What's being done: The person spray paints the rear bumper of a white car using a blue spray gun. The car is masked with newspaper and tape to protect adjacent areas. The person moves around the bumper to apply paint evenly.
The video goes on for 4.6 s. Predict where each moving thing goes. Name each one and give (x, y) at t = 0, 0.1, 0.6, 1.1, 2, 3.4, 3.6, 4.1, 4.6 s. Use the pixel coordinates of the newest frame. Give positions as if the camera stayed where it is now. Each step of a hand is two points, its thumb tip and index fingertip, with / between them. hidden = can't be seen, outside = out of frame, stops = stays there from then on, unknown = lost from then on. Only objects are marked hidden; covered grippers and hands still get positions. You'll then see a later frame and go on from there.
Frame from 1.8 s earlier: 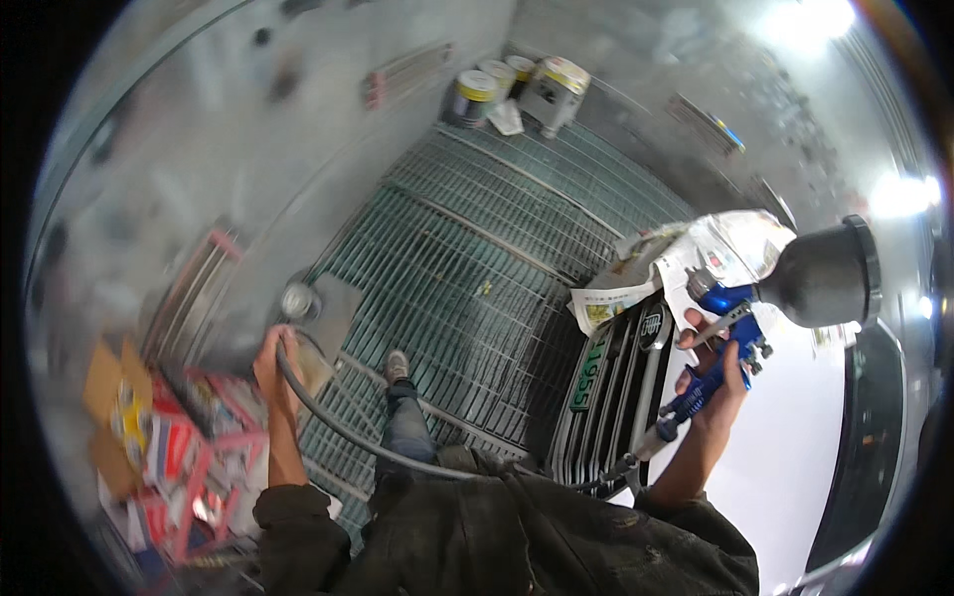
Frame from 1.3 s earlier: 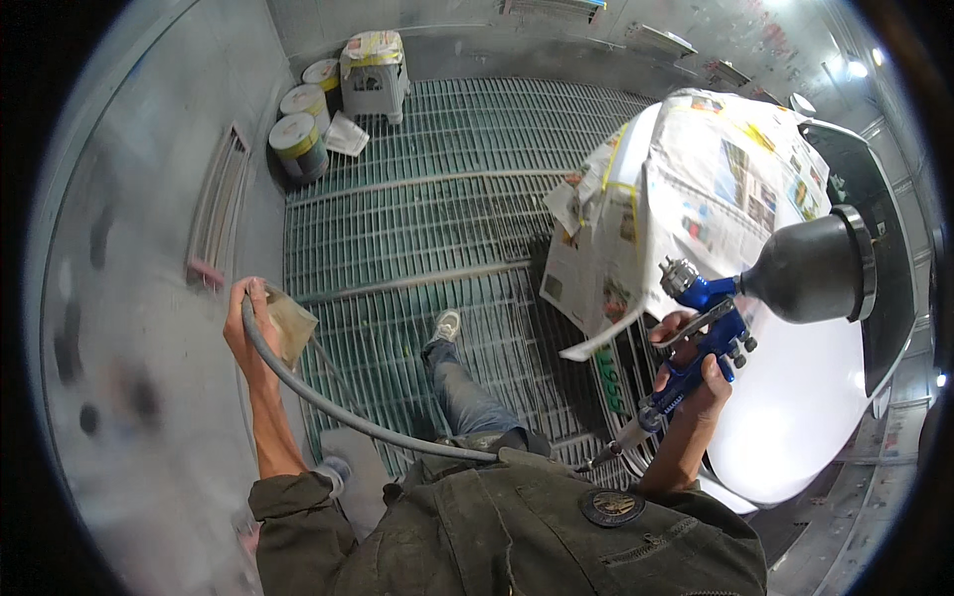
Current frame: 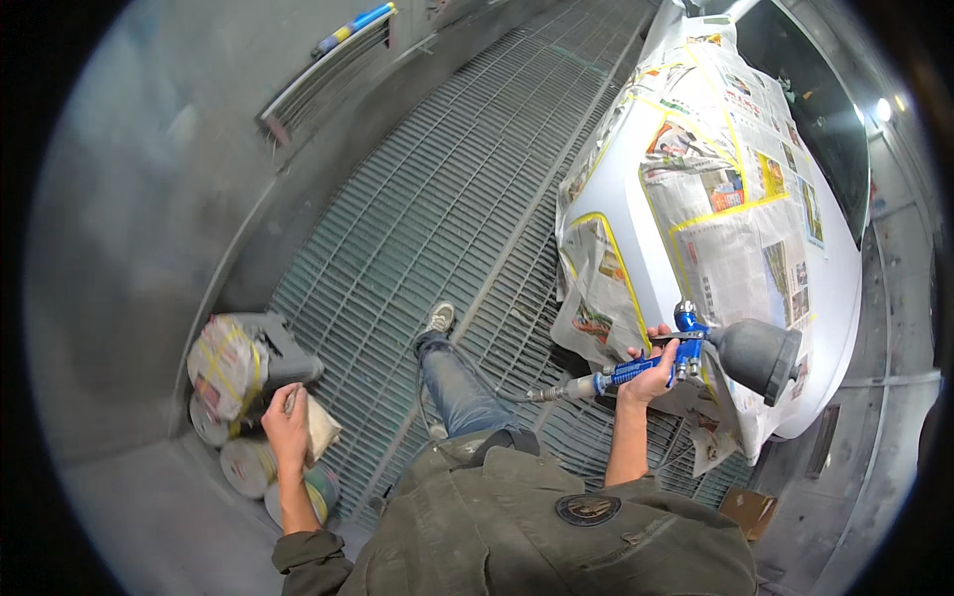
blue spray gun with grey cup: (692, 340) (672, 309) (637, 210) (565, 105) (551, 76) (547, 70) (551, 73) (575, 92) (588, 86)
beige folded cloth: (319, 428) (324, 372) (348, 164) (404, 42) (531, 20) (563, 27) (559, 26) (576, 32) (567, 32)
grey air hose: (484, 380) (479, 346) (459, 202) (434, 60) (521, 30) (555, 103) (555, 108) (555, 103) (554, 98)
left hand: (301, 391)/(296, 386) (310, 331)/(306, 328) (362, 134)/(360, 138) (429, 32)/(428, 38) (553, 28)/(551, 32) (571, 39)/(572, 42) (566, 37)/(567, 39) (582, 45)/(582, 47) (571, 43)/(572, 45)
right hand: (679, 343)/(671, 328) (655, 313)/(646, 300) (617, 210)/(610, 202) (543, 100)/(543, 100) (545, 65)/(550, 75) (552, 61)/(555, 70) (556, 63)/(559, 69) (578, 83)/(581, 91) (589, 76)/(593, 82)

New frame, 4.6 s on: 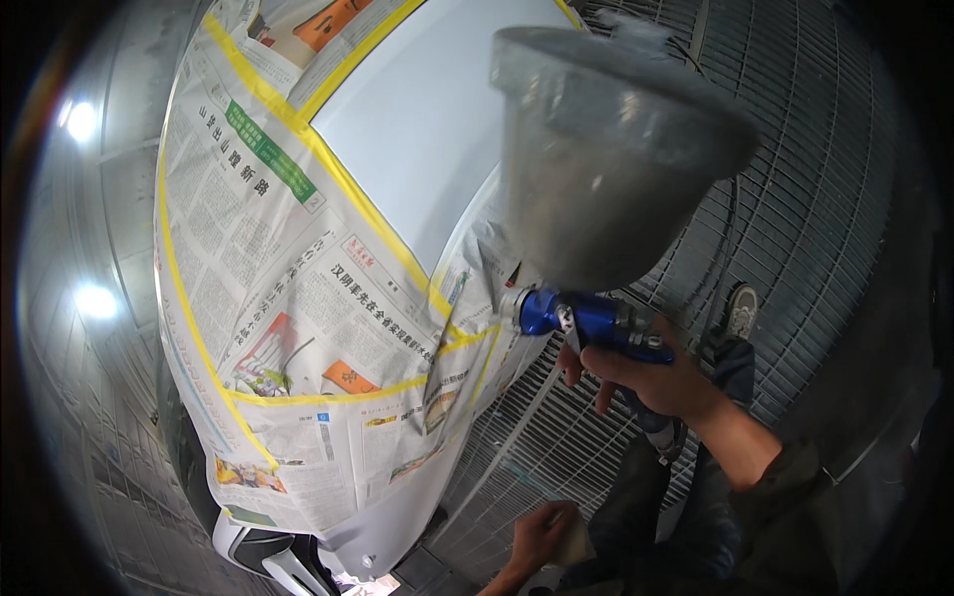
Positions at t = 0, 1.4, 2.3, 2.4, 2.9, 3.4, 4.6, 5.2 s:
blue spray gun with grey cup: (590, 316) (589, 275) (596, 203) (624, 148) (672, 126) (642, 254) (684, 240) outside
beige folded cloth: (574, 541) (574, 531) (585, 527) (588, 528) (588, 524) (587, 526) (577, 524) (748, 328)
grey air hose: (732, 216) (722, 160) (733, 112) (734, 110) (743, 113) (748, 189) hidden (741, 17)
left hand: (571, 512)/(570, 505) (570, 500)/(565, 494) (579, 496)/(576, 489) (583, 497)/(580, 488) (586, 493)/(583, 487) (584, 495)/(581, 488) (572, 495)/(569, 485) (744, 301)/(703, 260)
right hand: (584, 354)/(565, 340) (591, 313)/(574, 308) (603, 245)/(589, 261) (629, 190)/(613, 205) (674, 168)/(659, 179) (643, 297)/(619, 282) (674, 277)/(662, 265) (797, 15)/(779, 16)

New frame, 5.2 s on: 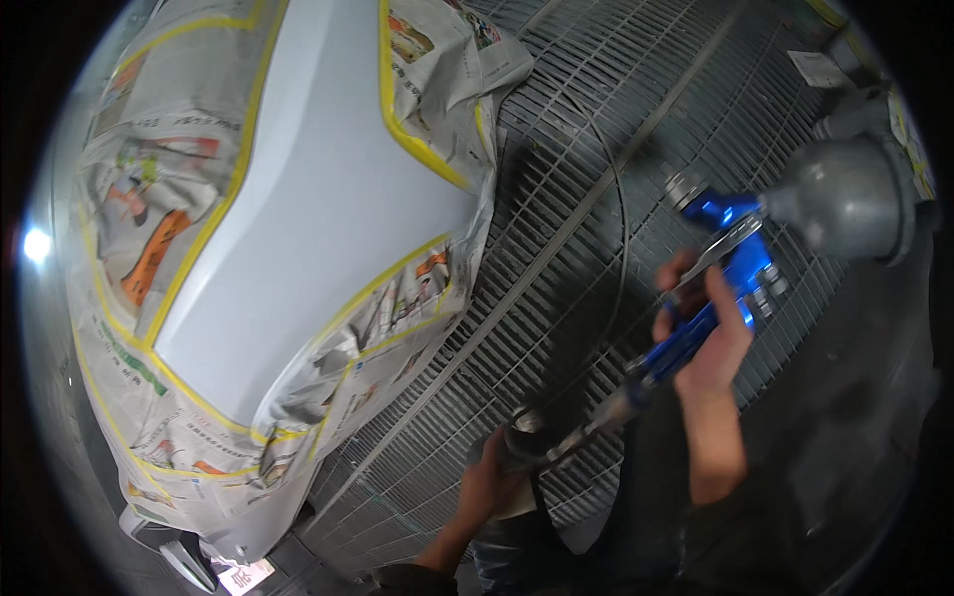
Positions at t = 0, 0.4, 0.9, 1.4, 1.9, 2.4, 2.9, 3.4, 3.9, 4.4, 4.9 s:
blue spray gun with grey cup: (741, 231) (660, 180) (560, 260) (569, 238) (561, 260) (583, 198) (580, 201) (568, 254) (568, 235) (576, 198) (592, 191)
beige folded cloth: (517, 495) (554, 342) (531, 377) (535, 378) (538, 372) (541, 370) (548, 367) (552, 364) (552, 367) (556, 349) (566, 344)
grey air hose: (622, 246) (612, 279) (567, 332) (564, 328) (568, 337) (566, 330) (578, 342) (576, 339) (579, 351) (581, 355) (589, 361)
left hand: (526, 470)/(498, 426) (552, 331)/(549, 308) (523, 365)/(513, 355) (528, 366)/(518, 357) (531, 359)/(521, 350) (532, 356)/(522, 348) (539, 354)/(529, 346) (544, 354)/(536, 342) (542, 354)/(533, 347) (550, 338)/(543, 327) (559, 330)/(549, 322)
right hand: (716, 267)/(689, 252) (654, 201)/(640, 196) (560, 275)/(553, 272) (566, 257)/(562, 254) (562, 276)/(556, 276) (584, 220)/(569, 223) (579, 216)/(564, 216) (567, 275)/(558, 271) (565, 262)/(555, 259) (579, 235)/(566, 235) (592, 226)/(578, 219)

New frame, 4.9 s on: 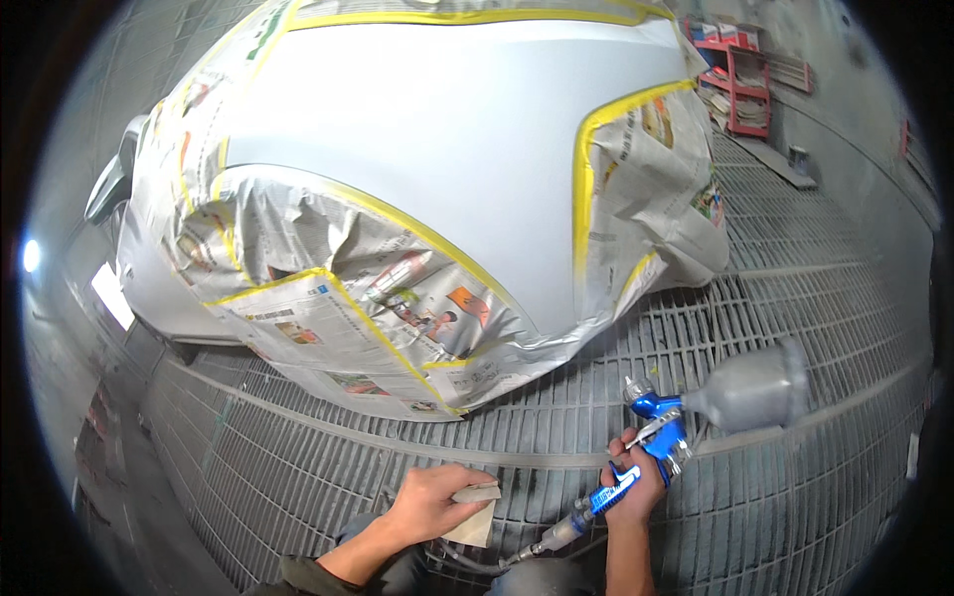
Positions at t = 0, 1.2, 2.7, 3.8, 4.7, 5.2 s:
blue spray gun with grey cup: (668, 417) (428, 584) (210, 376) (218, 372) (262, 408) (260, 411)
beige folded cloth: (473, 520) (253, 470) (270, 533) (268, 532) (183, 456) (173, 462)
grey air hose: (470, 563) (483, 472) (237, 489) (249, 497) (310, 502) (267, 496)
left hand: (484, 502)/(486, 483) (274, 458)/(289, 472) (296, 530)/(326, 485) (268, 524)/(295, 513) (209, 437)/(203, 403) (199, 451)/(197, 427)
right hand: (633, 450)/(627, 433) (386, 565)/(410, 546) (187, 403)/(227, 383) (190, 426)/(245, 415) (243, 460)/(241, 445) (233, 437)/(258, 412)

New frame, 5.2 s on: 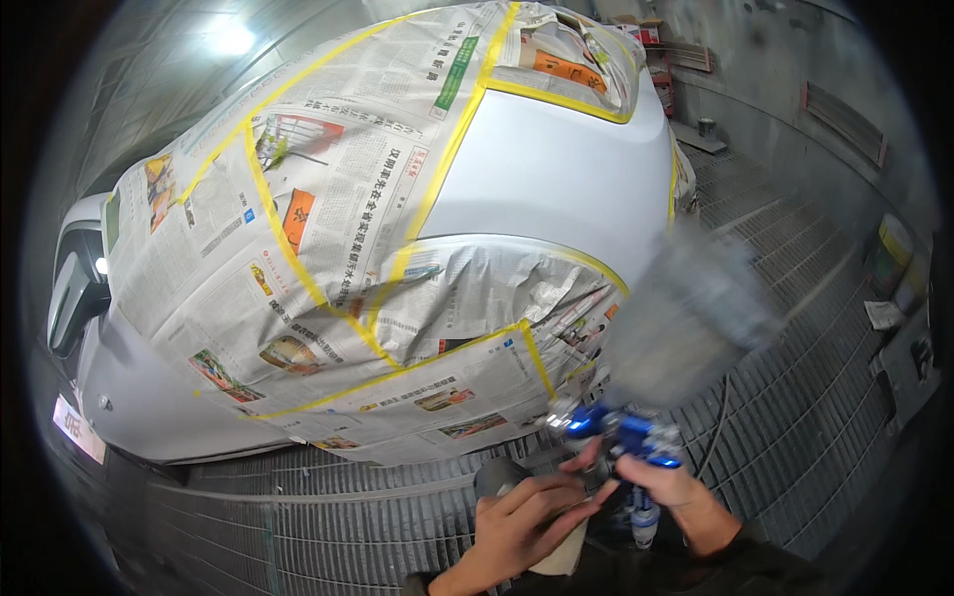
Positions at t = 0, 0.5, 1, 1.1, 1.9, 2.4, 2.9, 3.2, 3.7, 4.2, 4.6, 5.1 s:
blue spray gun with grey cup: (626, 426) (677, 392) (680, 342) (682, 341) (705, 315) (682, 344) (677, 380) (639, 390) (600, 376) (574, 370) (588, 339) (562, 314)
beige folded cloth: (560, 551) (609, 551) (620, 528) (616, 530) (520, 547) (488, 536) outside outside (241, 595) outside stops
grey air hose: (718, 425) (619, 498) (634, 470) (631, 472) (600, 506) (569, 526) (801, 403) (771, 438) (669, 443) (688, 405) (703, 370) (718, 347)
left hand: (591, 507)/(588, 485) (639, 511)/(638, 492) (650, 485)/(656, 470) (644, 488)/(648, 468) (520, 506)/(520, 499) (492, 492)/(493, 485) outside outside (257, 560)/(260, 566) (265, 586)/(271, 590) (281, 592)/outside (278, 584)/(284, 587)
right hand: (617, 463)/(596, 441) (681, 432)/(635, 422) (682, 377)/(648, 376) (684, 373)/(653, 371) (712, 346)/(673, 339) (674, 382)/(646, 367) (669, 410)/(637, 407) (620, 420)/(594, 412) (561, 399)/(556, 382) (555, 394)/(533, 390) (564, 362)/(543, 366) (532, 333)/(524, 369)

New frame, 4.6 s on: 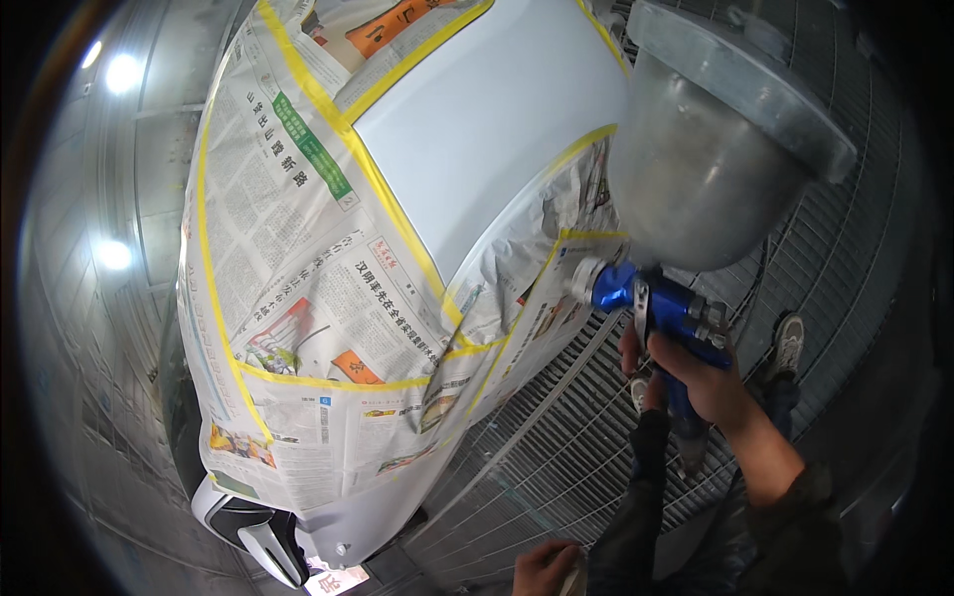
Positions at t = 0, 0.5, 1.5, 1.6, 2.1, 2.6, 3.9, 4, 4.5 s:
blue spray gun with grey cup: (653, 294) (616, 275) (663, 231) (633, 280) (694, 167) (669, 252) (823, 239) (837, 244) (859, 174)
beige folded cloth: (575, 578) (572, 575) (578, 573) (579, 571) (577, 570) (573, 566) (641, 549) (666, 549) (760, 515)
grey air hose: (759, 276) (762, 234) (787, 206) (775, 196) (771, 202) (774, 227) (801, 116) (809, 105) (793, 79)
left hand: (569, 547)/(573, 545) (564, 544)/(567, 542) (572, 541)/(573, 538) (572, 539)/(574, 536) (571, 538)/(572, 533) (569, 536)/(571, 532) (643, 508)/(641, 506) (676, 497)/(670, 494) (762, 465)/(757, 461)
right hand: (649, 339)/(632, 335) (609, 322)/(619, 341) (655, 284)/(645, 284) (638, 323)/(622, 327) (689, 203)/(673, 225) (672, 291)/(658, 296) (824, 285)/(798, 276) (839, 280)/(812, 274) (868, 209)/(846, 210)

